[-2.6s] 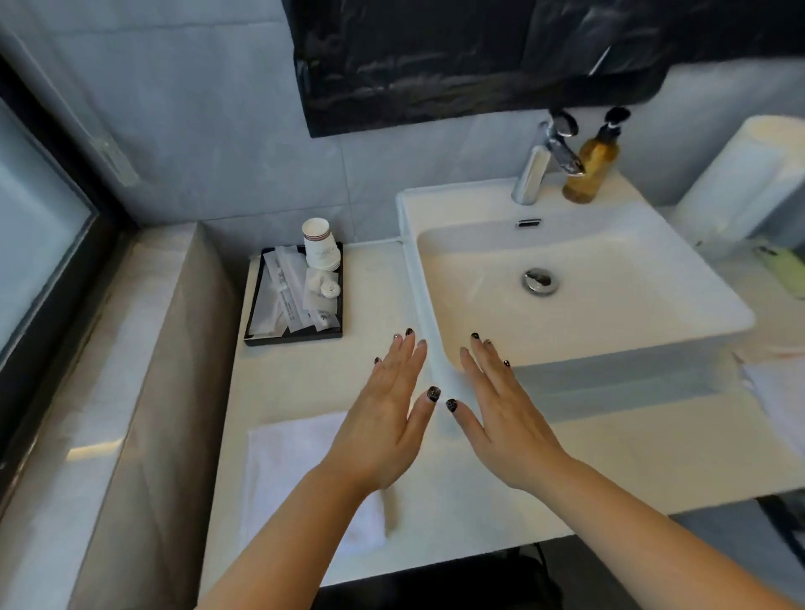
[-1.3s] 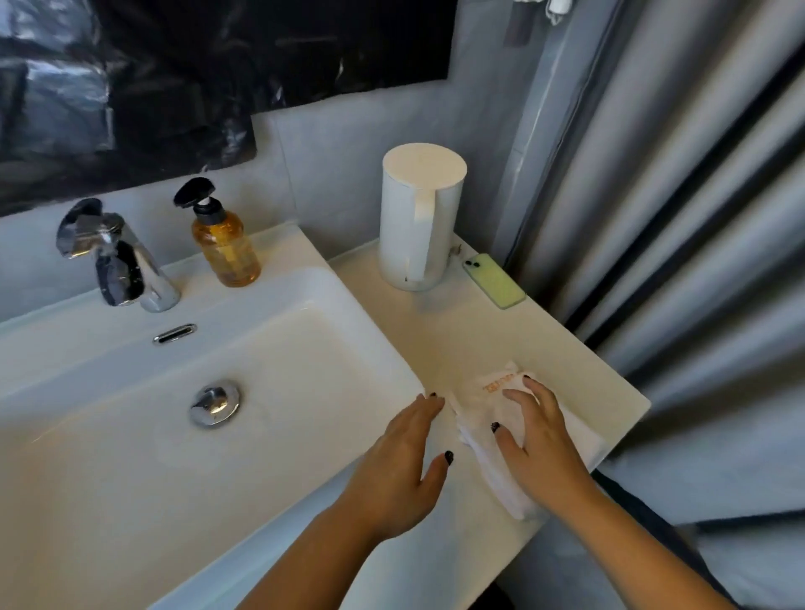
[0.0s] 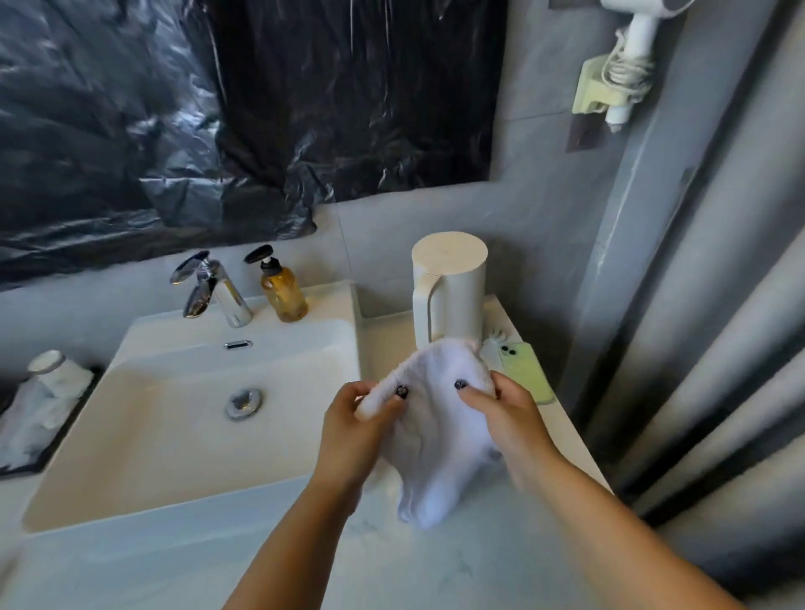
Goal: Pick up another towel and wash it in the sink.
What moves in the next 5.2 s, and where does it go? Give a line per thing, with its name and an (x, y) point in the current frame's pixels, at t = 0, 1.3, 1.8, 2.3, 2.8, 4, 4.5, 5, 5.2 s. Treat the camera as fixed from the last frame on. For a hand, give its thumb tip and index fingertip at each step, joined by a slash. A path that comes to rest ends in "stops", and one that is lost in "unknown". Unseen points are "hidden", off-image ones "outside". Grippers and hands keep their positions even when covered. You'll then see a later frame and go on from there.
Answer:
white towel with orange logo: (434, 428) (80, 381) (137, 379) (148, 374) (163, 420) (188, 383) (147, 337) (254, 364) (277, 345)
left hand: (402, 397)/(390, 396) (51, 382)/(74, 375) (96, 356)/(114, 357) (110, 334)/(124, 344) (140, 367)/(142, 373) (138, 347)/(147, 349) (40, 315)/(66, 295) (198, 310)/(233, 315) (222, 289)/(251, 291)
right hand: (458, 388)/(461, 396) (207, 356)/(203, 356) (152, 362)/(154, 370) (156, 339)/(168, 318) (169, 375)/(156, 374) (215, 303)/(213, 316) (203, 266)/(198, 260) (268, 278)/(272, 281) (258, 261)/(255, 231)

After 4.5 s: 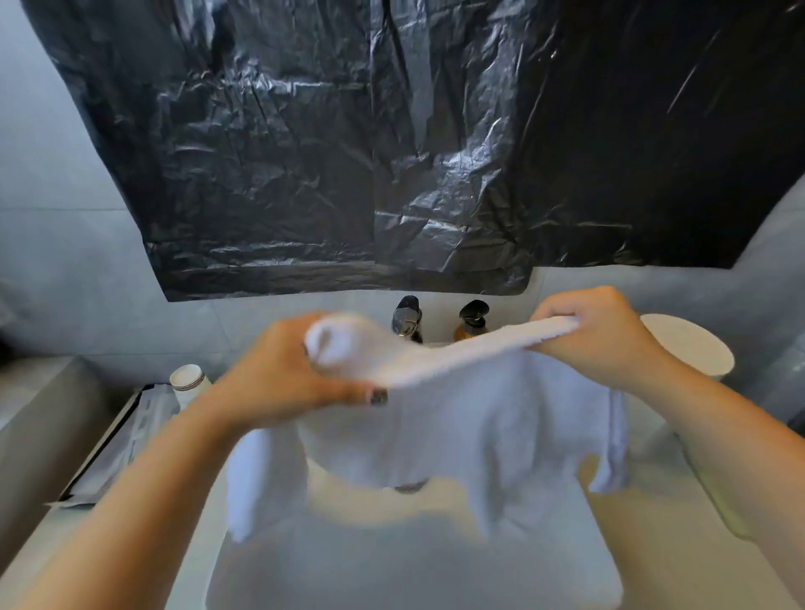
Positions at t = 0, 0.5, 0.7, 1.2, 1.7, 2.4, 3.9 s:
white towel with orange logo: (440, 421) (476, 444) (493, 420) (494, 419) (489, 411) (469, 435) (355, 552)
left hand: (377, 393)/(358, 354) (431, 372)/(460, 382) (438, 346)/(459, 349) (444, 328)/(448, 338) (443, 315)/(448, 325) (440, 358)/(455, 370) (371, 410)/(361, 435)
right hand: (511, 342)/(534, 342) (501, 344)/(509, 350) (486, 321)/(482, 284) (481, 328)/(470, 295) (483, 323)/(469, 296) (464, 345)/(468, 375) (354, 329)/(367, 397)

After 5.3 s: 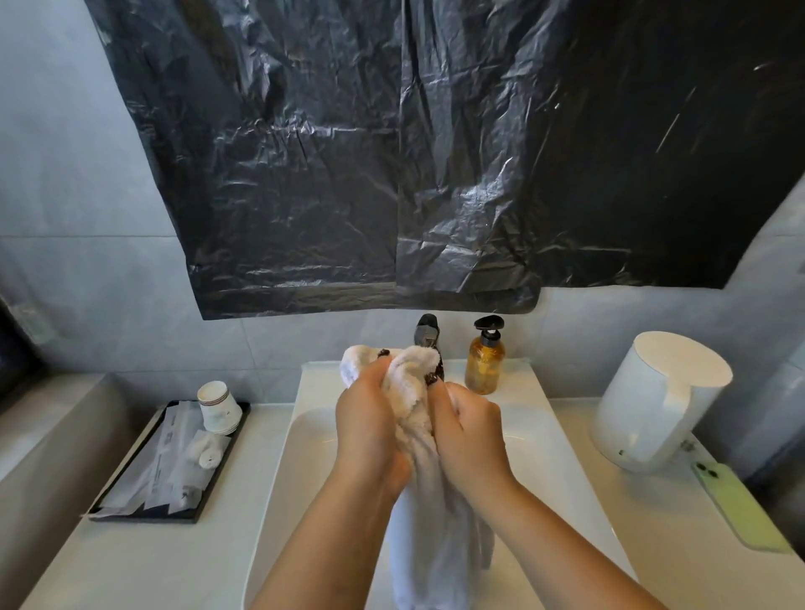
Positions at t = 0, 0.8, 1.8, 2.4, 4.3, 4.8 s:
white towel with orange logo: (428, 491) (462, 509) (457, 479) (469, 483) (436, 459) (421, 453)
left hand: (412, 361)/(423, 365) (440, 384)/(423, 384) (440, 383)/(437, 397) (447, 371)/(453, 381) unknown
right hand: (434, 379)/(445, 425) (440, 349)/(439, 394) (444, 319)/(459, 372) (470, 331)/(489, 384) (448, 370)/(454, 422) (430, 411)/(442, 437)

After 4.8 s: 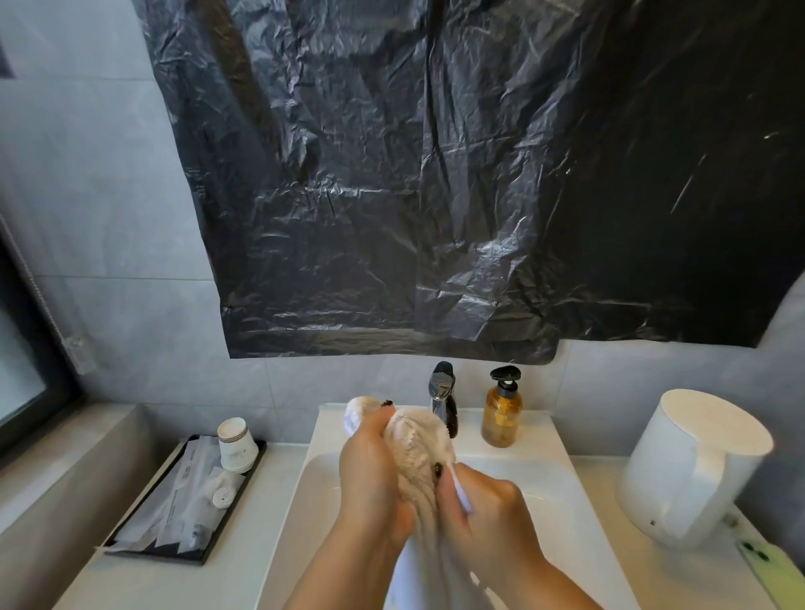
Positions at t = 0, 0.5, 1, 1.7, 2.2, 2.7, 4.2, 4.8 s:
white towel with orange logo: (428, 509) (442, 521) (438, 516) (448, 542) (441, 597) (424, 609) (460, 584) (444, 563)
left hand: (399, 407)/(422, 423) (432, 416)/(445, 432) (411, 416)/(397, 466) (422, 424)/(465, 450) (415, 454)/(443, 480) (420, 472)/(429, 488) (460, 454)/(474, 481) (423, 504)/(420, 536)
right hand: (438, 465)/(451, 493) (455, 464)/(468, 503) (468, 400)/(492, 437) (456, 405)/(454, 448) (427, 446)/(430, 484) (402, 485)/(418, 525) (456, 456)/(460, 488) (490, 409)/(489, 428)

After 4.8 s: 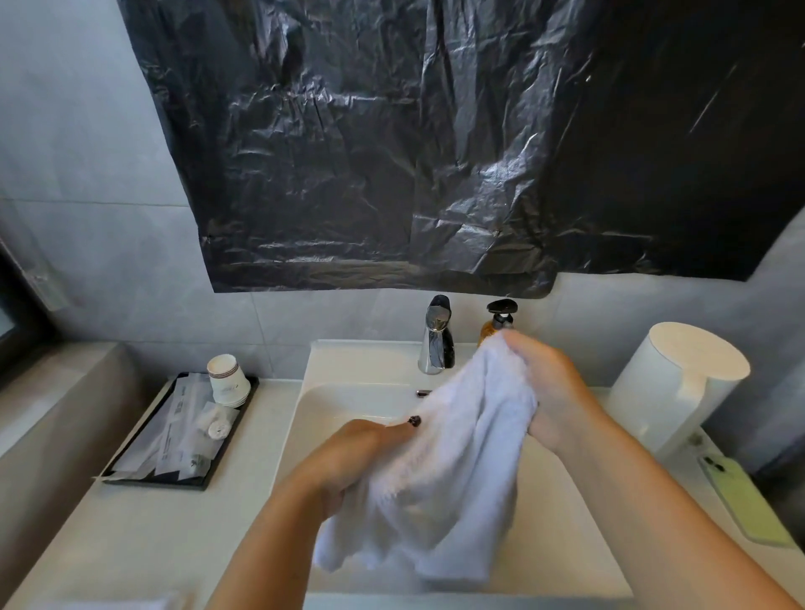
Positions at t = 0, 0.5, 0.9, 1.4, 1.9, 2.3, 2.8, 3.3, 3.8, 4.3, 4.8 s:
white towel with orange logo: (447, 478) (454, 487) (472, 494) (468, 504) (452, 517) (469, 496) (449, 474) (450, 448) (452, 429) (432, 495) (405, 486)
left hand: (426, 426)/(422, 455) (436, 378)/(473, 397) (469, 399)/(496, 426) (448, 394)/(471, 416) (447, 378)/(473, 406) (466, 361)/(481, 393) (448, 357)/(454, 388) (447, 393)/(439, 390) (374, 389)/(395, 393) unknown
right hand: (493, 335)/(493, 353) (447, 349)/(449, 373) (448, 365)/(454, 391) (466, 366)/(470, 399) (456, 380)/(454, 401) (467, 346)/(471, 376) (444, 366)/(433, 396) (459, 338)/(462, 374) (536, 297)/(537, 330) (407, 364)/(401, 379) (378, 410)/(379, 401)

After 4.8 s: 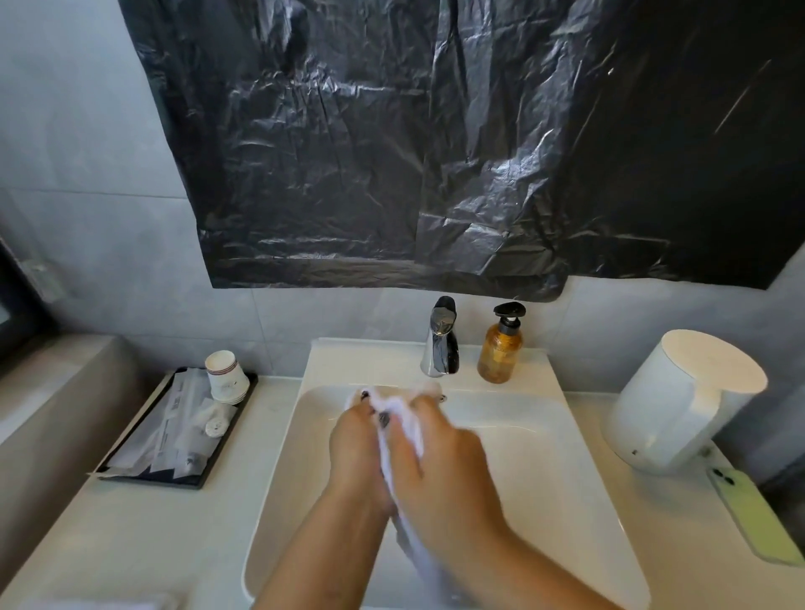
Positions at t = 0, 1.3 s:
white towel with orange logo: (405, 503) (449, 499)
left hand: (416, 442)/(429, 421) (413, 451)/(420, 464)
right hand: (378, 423)/(380, 412) (423, 396)/(473, 417)

